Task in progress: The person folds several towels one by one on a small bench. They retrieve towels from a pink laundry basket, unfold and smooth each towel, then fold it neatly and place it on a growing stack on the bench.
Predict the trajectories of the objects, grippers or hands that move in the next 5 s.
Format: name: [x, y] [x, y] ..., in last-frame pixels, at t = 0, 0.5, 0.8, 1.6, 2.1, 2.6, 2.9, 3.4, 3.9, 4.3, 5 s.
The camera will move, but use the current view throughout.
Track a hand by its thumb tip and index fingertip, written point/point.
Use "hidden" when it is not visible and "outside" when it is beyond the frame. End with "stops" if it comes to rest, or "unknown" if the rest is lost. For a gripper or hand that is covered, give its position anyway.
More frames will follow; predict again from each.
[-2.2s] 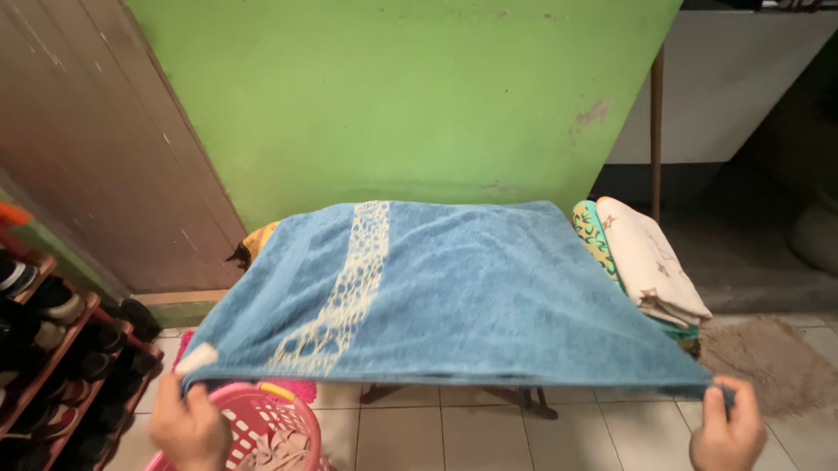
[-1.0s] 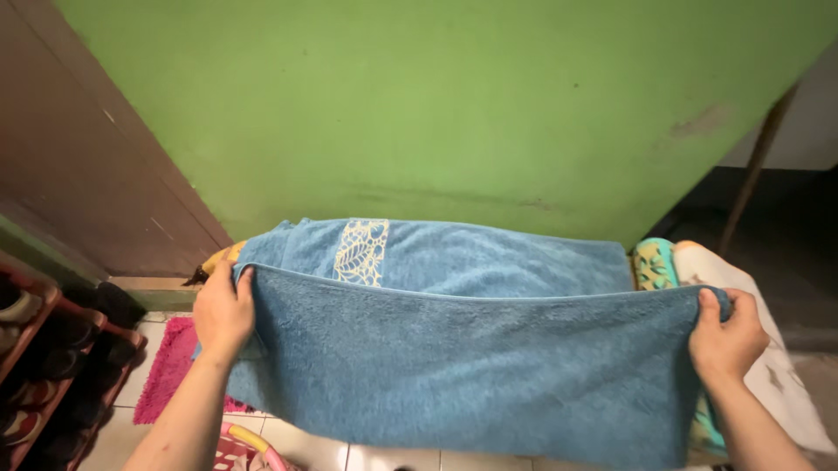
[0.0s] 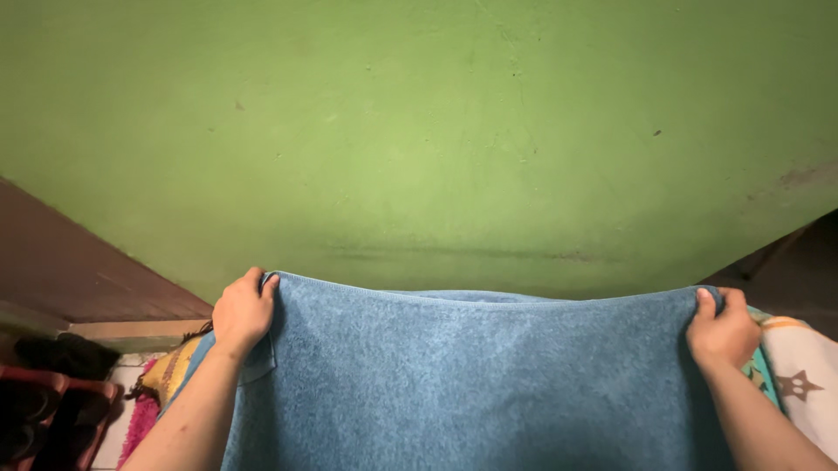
blue towel: [478, 386] [450, 371] [446, 367] [486, 372] [518, 370] [588, 394] [600, 396] [595, 395] [588, 390] [528, 338] [431, 420]
left hand: [274, 278]/[263, 282] [219, 317]/[213, 309] [199, 268]/[182, 269] [483, 347]/[481, 307] [605, 351]/[601, 306] [664, 321]/[661, 299] [691, 316]/[690, 307] [682, 327]/[674, 309] [706, 316]/[693, 298] [743, 306]/[708, 314] [737, 360]/[719, 363]
right hand: [702, 293]/[717, 298] [674, 333]/[690, 336] [696, 311]/[708, 321] [694, 423]/[702, 438] outside outside outside outside outside [636, 467]/[639, 458] [624, 382]/[607, 306]

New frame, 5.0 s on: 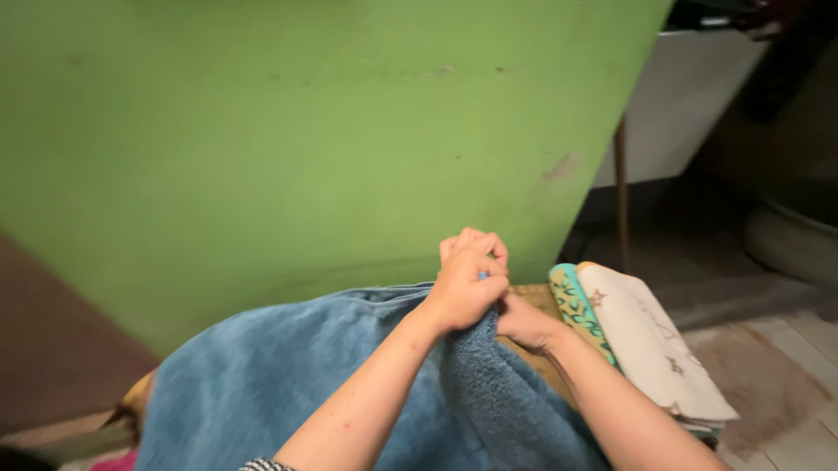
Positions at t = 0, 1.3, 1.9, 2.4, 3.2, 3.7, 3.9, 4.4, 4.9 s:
blue towel: [327, 379] [336, 414] outside outside [455, 300] [549, 174] [497, 393] [458, 425] [454, 392]
left hand: [504, 285]/[500, 291] outside/[340, 457] unknown
right hand: [468, 329]/[456, 282] [492, 266]/[503, 249] [708, 280]/[707, 308] [784, 329]/[681, 309] [680, 93]/[657, 150] outside [675, 300]/[651, 337] [586, 370]/[596, 416] [535, 382]/[539, 377]

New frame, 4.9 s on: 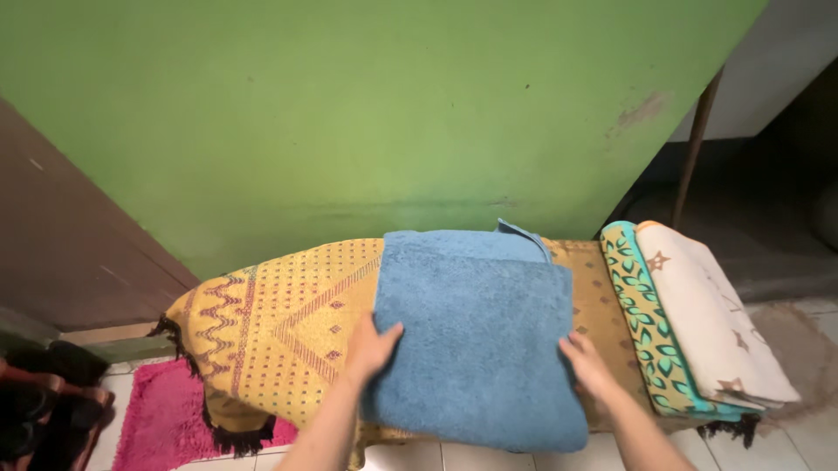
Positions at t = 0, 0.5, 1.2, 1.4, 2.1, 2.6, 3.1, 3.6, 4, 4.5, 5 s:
blue towel: [475, 340] [476, 340] [475, 348] [475, 348] [468, 386] [470, 337] [467, 340] [457, 326] [457, 326] [459, 339] [515, 317]
left hand: [401, 323]/[373, 309] [390, 362]/[378, 369] [414, 449]/[416, 386] [388, 429]/[416, 382] [366, 446]/[383, 404] [372, 288]/[359, 267] [383, 278]/[371, 278] [444, 281]/[433, 247] [415, 309]/[388, 278] [389, 329]/[386, 349] [444, 271]/[443, 274]
right hand: [562, 338]/[567, 333] [556, 363]/[571, 363] [496, 458]/[498, 391] [541, 452]/[499, 397] [595, 433]/[573, 419] [560, 282]/[560, 255] [533, 280]/[541, 268] [468, 271]/[474, 243] [493, 308]/[513, 281] [534, 334]/[528, 351] [601, 351]/[583, 356]

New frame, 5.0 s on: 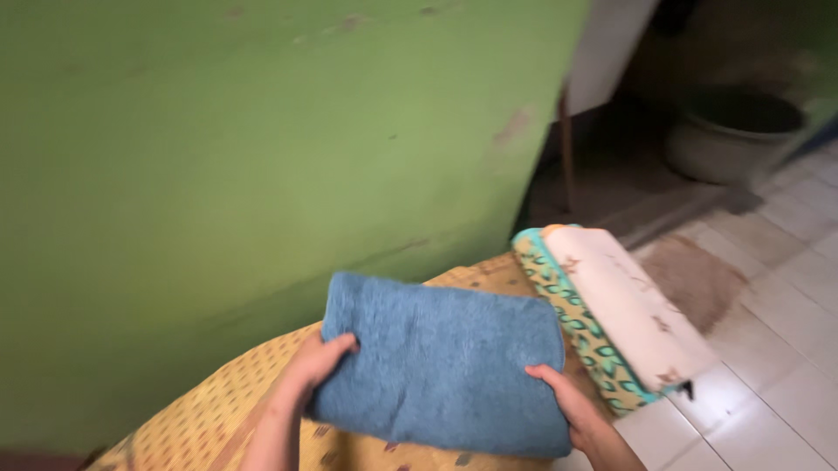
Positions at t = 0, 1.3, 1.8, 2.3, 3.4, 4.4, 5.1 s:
blue towel: [441, 366] [637, 344] [651, 316] [656, 303] [655, 304] [653, 295] [655, 293]
left hand: [352, 341]/[353, 343] [598, 257]/[575, 236] [621, 251]/[613, 231] [598, 248]/[551, 225] [592, 244]/[555, 213] [598, 265]/[552, 240] [647, 301]/[634, 265]
right hand: [531, 367]/[518, 375] [699, 431]/[682, 424] [709, 360]/[730, 340] [654, 393]/[657, 318] [688, 334]/[684, 318] [685, 332]/[688, 308] [665, 334]/[671, 305]

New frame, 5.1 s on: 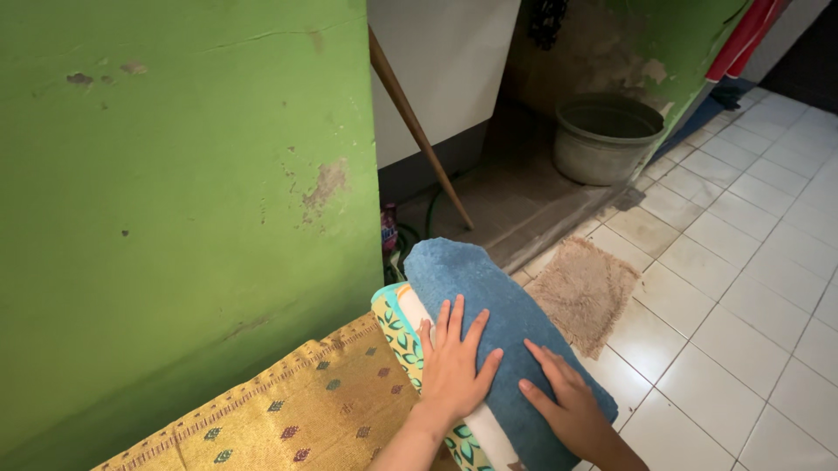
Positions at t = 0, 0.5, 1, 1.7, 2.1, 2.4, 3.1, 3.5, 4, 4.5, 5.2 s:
blue towel: [504, 343] [503, 358] [507, 363] [498, 362] [413, 397] [390, 402] [357, 450] [366, 444] [375, 431] [380, 445] [386, 455]
left hand: [498, 353]/[484, 311] [477, 348]/[441, 316] [475, 322]/[463, 330] [447, 326]/[463, 316] [349, 358]/[380, 344] [326, 373]/[353, 355] [305, 429]/[330, 415] [247, 388]/[317, 397] [287, 285]/[326, 322] [322, 352]/[331, 349] [367, 362]/[358, 325]
right hand: [525, 383]/[532, 344] [516, 385]/[519, 349] [498, 408]/[509, 353] [593, 424]/[627, 431] [532, 427]/[508, 413] outside/[486, 461] [489, 453]/[456, 444] outside outside outside outside

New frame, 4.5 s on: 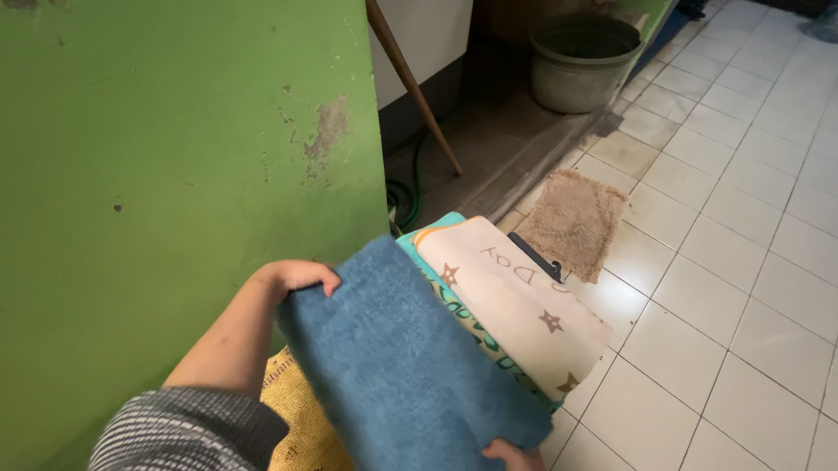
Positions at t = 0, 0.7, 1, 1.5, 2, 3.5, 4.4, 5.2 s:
left hand: [335, 293]/[341, 291] [380, 297]/[366, 263] [381, 311]/[364, 278] [373, 327]/[355, 282] [291, 414]/[243, 379] outside outside outside
right hand: [493, 442]/[509, 416] [493, 417]/[526, 379] [485, 409]/[506, 369] [426, 330]/[429, 298] [311, 390]/[299, 354] outside outside outside

